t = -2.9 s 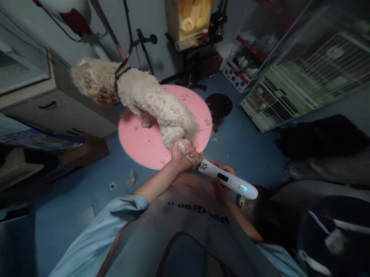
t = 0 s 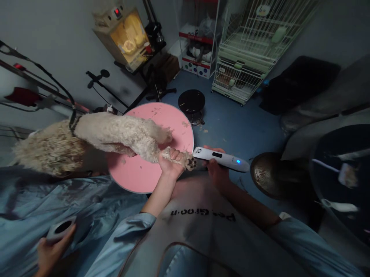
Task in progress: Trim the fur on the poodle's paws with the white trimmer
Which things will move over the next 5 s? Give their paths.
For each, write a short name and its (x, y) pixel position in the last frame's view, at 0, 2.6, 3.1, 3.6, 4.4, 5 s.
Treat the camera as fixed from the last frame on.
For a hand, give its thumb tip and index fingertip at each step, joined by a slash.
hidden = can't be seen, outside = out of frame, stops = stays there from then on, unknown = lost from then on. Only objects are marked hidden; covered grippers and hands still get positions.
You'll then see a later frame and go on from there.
white electric trimmer: (221, 158) (200, 188) hidden hidden (205, 142) (202, 137)
cream poodle: (107, 134) (107, 128) (101, 130) (100, 129) (106, 124) (108, 123)
left hand: (165, 148)/(168, 156) (174, 138)/(172, 141) (171, 141)/(169, 145) (166, 141)/(165, 147) (160, 146)/(162, 150) (159, 147)/(162, 152)
right hand: (209, 160)/(210, 153) (189, 183)/(193, 177) unknown

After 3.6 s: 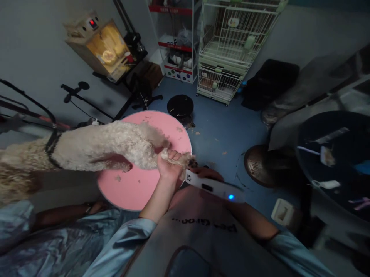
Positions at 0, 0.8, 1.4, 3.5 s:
white electric trimmer: hidden (205, 144) (202, 140) (213, 157)
cream poodle: (91, 147) (98, 140) (99, 139) hidden
left hand: (166, 149)/(166, 156) (159, 155)/(163, 160) (159, 156)/(164, 161) unknown

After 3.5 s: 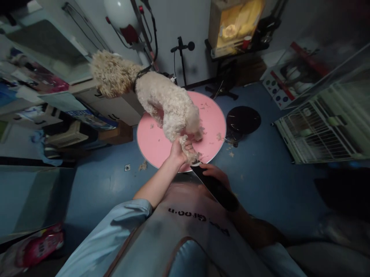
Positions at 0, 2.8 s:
white electric trimmer: (214, 187) (218, 148)
right hand: (198, 187)/(202, 175) (210, 147)/(210, 147)

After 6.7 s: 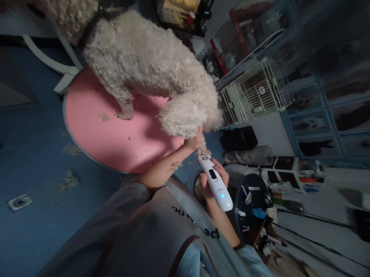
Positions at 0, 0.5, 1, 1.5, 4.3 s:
white electric trimmer: (215, 181) (202, 188) (201, 187) (200, 181) (236, 184)
right hand: (201, 175)/(213, 170) (192, 177)/(196, 170) (194, 177)/(201, 173) (195, 169)/(202, 165) (229, 186)/(231, 173)

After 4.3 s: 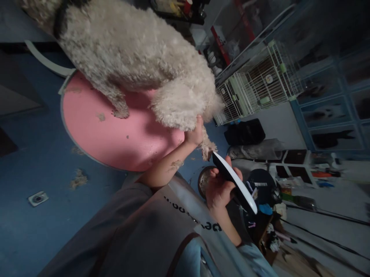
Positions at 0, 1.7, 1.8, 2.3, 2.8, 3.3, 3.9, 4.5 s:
white electric trimmer: (235, 182) (220, 187) (225, 184) (227, 157) (235, 181) (228, 184) (236, 178) (233, 168)
right hand: (227, 184)/(230, 170) (207, 176)/(210, 174) (209, 176)/(213, 169) (230, 166)/(218, 152) (220, 176)/(229, 171) (209, 176)/(224, 170) (229, 174)/(227, 166) (225, 166)/(226, 157)

